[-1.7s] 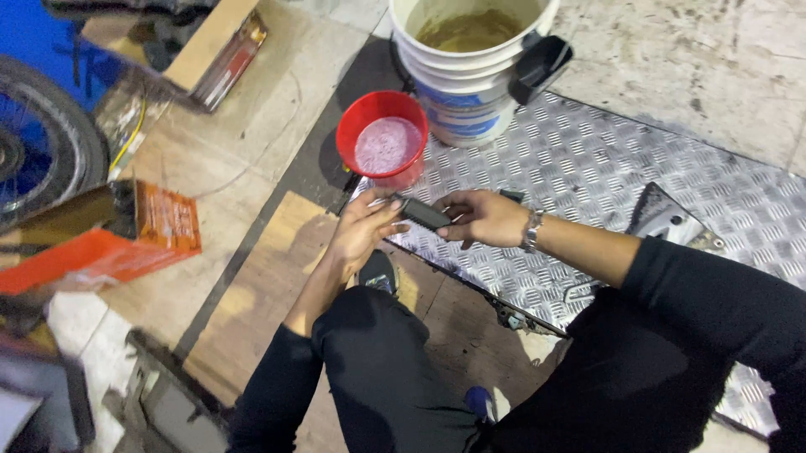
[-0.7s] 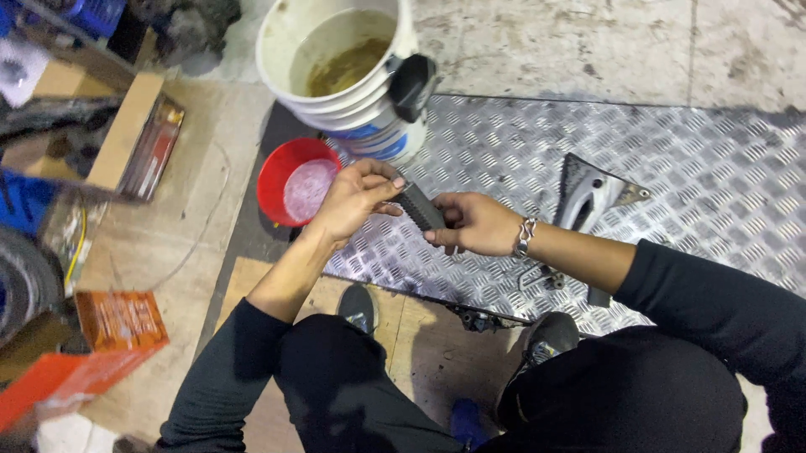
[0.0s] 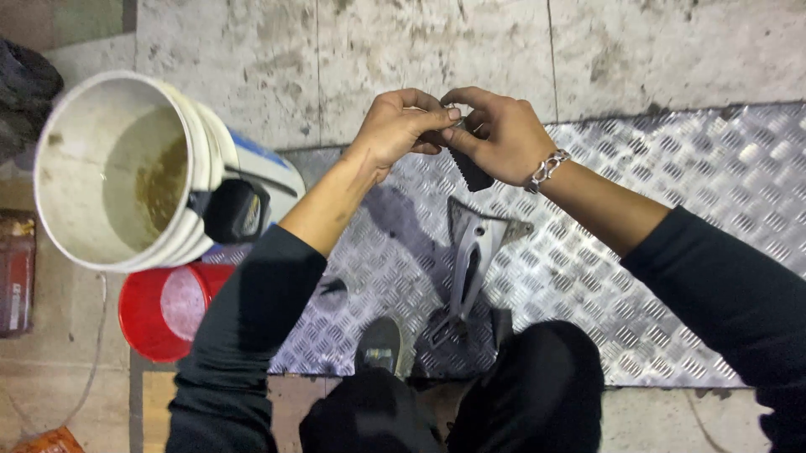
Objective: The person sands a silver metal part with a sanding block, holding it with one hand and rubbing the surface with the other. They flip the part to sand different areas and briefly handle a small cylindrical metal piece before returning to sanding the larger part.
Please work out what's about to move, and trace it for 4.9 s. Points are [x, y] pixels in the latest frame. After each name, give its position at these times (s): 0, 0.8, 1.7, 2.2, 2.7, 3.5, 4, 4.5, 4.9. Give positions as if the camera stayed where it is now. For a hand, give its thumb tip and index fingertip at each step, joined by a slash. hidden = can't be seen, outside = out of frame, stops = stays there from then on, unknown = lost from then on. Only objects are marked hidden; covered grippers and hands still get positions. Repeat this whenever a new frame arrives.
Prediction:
black ribbed rubber footpeg: [467, 157] outside hidden hidden hidden hidden hidden hidden hidden
dark sanding block: [501, 325] [501, 325] [501, 325] [501, 325] [501, 325] [501, 325] [507, 320] [502, 309] [492, 294]
left hand: [458, 114]/[441, 114] outside outside unknown
right hand: [445, 134]/[447, 103] outside outside [483, 143]/[499, 157] [511, 258]/[514, 244] [488, 318]/[509, 309] [509, 320]/[520, 310] [499, 314]/[508, 302] [484, 293]/[492, 295]

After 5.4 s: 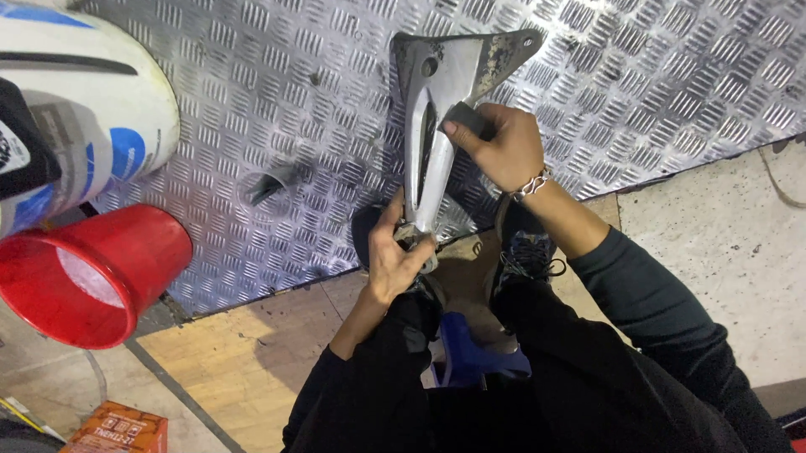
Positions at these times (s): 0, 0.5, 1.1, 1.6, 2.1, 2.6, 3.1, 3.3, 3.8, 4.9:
silver metal bracket: [436, 126] [435, 133] [441, 130] [440, 131] [434, 123] [421, 111] [406, 105] [401, 112] [410, 107] [397, 116]
dark sanding block: [467, 121] [473, 136] [479, 109] [469, 128] [472, 102] [441, 170] [414, 191] [425, 114] [417, 110] [409, 128]
left hand: [432, 235]/[405, 181] [429, 238]/[401, 187] [433, 241]/[399, 186] [431, 243]/[400, 186] [425, 239]/[400, 187] [412, 236]/[399, 192] [399, 238]/[395, 204] [402, 236]/[401, 202] [417, 232]/[416, 195] [396, 238]/[399, 195]
right hand: [438, 139]/[458, 149] [444, 136]/[462, 157] [443, 123]/[457, 143] [446, 130]/[465, 152] [438, 119]/[449, 129] [413, 155]/[451, 186] [394, 167]/[425, 192] [401, 133]/[431, 160] [403, 118]/[428, 131] [400, 141]/[422, 167]

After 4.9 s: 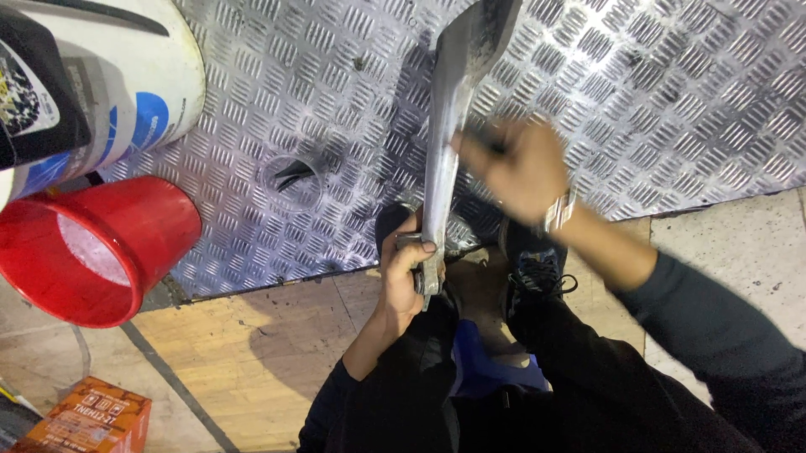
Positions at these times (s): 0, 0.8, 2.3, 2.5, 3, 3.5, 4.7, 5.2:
silver metal bracket: [450, 120] [452, 130] [453, 133] [456, 125] [457, 126] [452, 130] [453, 130] [456, 137]
dark sanding block: [481, 137] [493, 104] [497, 86] [464, 233] [464, 242] [482, 200] [483, 176] [471, 199]
left hand: [433, 247]/[436, 201] [435, 247]/[436, 203] [434, 249]/[444, 208] [439, 250]/[440, 210] [425, 232]/[438, 203] [418, 230]/[440, 211] [420, 227]/[439, 205] [417, 222]/[441, 201]
right hand: [454, 147]/[471, 176] [463, 116]/[479, 145] [466, 91]/[491, 136] [451, 214]/[468, 234] [451, 223]/[466, 244] [454, 203]/[473, 225] [452, 186]/[474, 203] [446, 192]/[473, 222]

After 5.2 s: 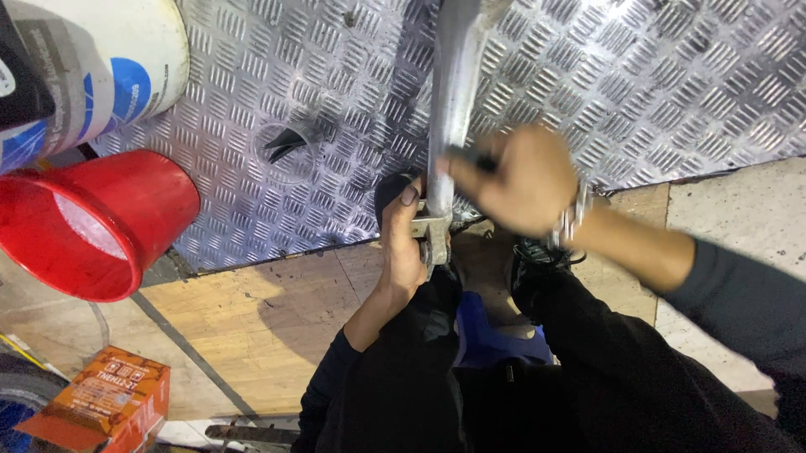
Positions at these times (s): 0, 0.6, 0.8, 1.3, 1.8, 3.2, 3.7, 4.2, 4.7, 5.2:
silver metal bracket: [453, 88] [482, 62] [471, 60] [460, 46] [435, 42] [426, 50] [428, 57] [434, 57] [435, 66] [430, 63]
dark sanding block: [470, 159] [499, 200] [490, 184] [523, 170] [513, 127] [487, 150] [482, 154] [493, 151] [503, 142] [494, 147]
left hand: [412, 186]/[439, 162] [453, 162]/[465, 134] [436, 161]/[457, 131] [424, 132]/[459, 107] [435, 123]/[455, 125] [441, 171]/[421, 183] [434, 174]/[428, 177] [440, 186]/[438, 161] [444, 183]/[441, 173] [444, 173]/[439, 175]
right hand: [442, 151]/[473, 184] [471, 205]/[497, 228] [469, 199]/[499, 220] [486, 205]/[504, 197] [450, 164]/[482, 157] [443, 176]/[467, 173] [454, 172]/[474, 168] [459, 175]/[477, 169] [464, 164]/[492, 159] [465, 170]/[489, 168]

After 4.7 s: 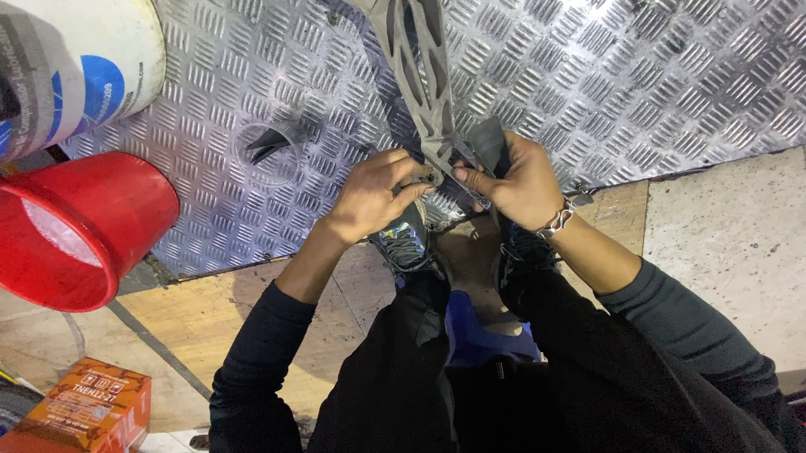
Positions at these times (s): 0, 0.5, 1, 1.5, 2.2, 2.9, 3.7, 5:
dark sanding block: [487, 145] [479, 150] [482, 143] [472, 134] [463, 150] [462, 151] [455, 157] [463, 154]
left hand: [431, 186]/[427, 175] [430, 176]/[425, 177] [428, 175]/[428, 169] [436, 184]/[436, 166] [439, 183]/[428, 191] [449, 197]/[437, 191] [432, 179]/[431, 199] [434, 204]/[430, 184]
right hand: [449, 167]/[478, 161] [451, 172]/[474, 170] [437, 171]/[471, 158] [438, 172]/[457, 142] [443, 188]/[458, 170] [443, 168]/[454, 169] [434, 183]/[444, 168] [446, 191]/[453, 181]

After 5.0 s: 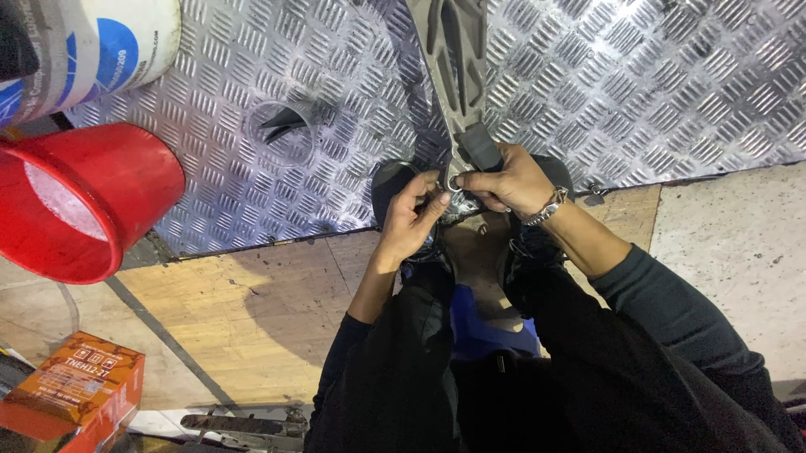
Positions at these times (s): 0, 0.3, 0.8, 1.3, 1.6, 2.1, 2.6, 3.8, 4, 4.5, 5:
silver metal bracket: [453, 63] [463, 58] [480, 49] [533, 28] [511, 36] [491, 34] [497, 42] [488, 39] [489, 37] stops
dark sanding block: [480, 147] [496, 149] [516, 148] [548, 134] [526, 133] [503, 132] [518, 131] stops
small cylindrical metal piece: [441, 191] [445, 200] [457, 206] [409, 139] [389, 88] [388, 88] [396, 86] [396, 86] [392, 85] [410, 91] [437, 124]
left hand: [447, 197]/[444, 176] [468, 204]/[459, 179] [491, 204]/[481, 183] [428, 144]/[410, 128] [407, 92]/[387, 73] [385, 104]/[386, 82] [445, 155]/[450, 140] [412, 126]/[414, 114] [377, 102]/[370, 87] [426, 95]/[421, 69] [444, 140]/[431, 115]
right hand: [460, 184]/[467, 175] [478, 182]/[483, 178] [507, 178]/[513, 189] [527, 157]/[532, 162] [507, 143]/[504, 151] [489, 146]/[491, 149] [487, 146]/[491, 150] [490, 151]/[494, 152] [479, 150]/[484, 147] [481, 146]/[487, 144] [486, 146]/[491, 141]

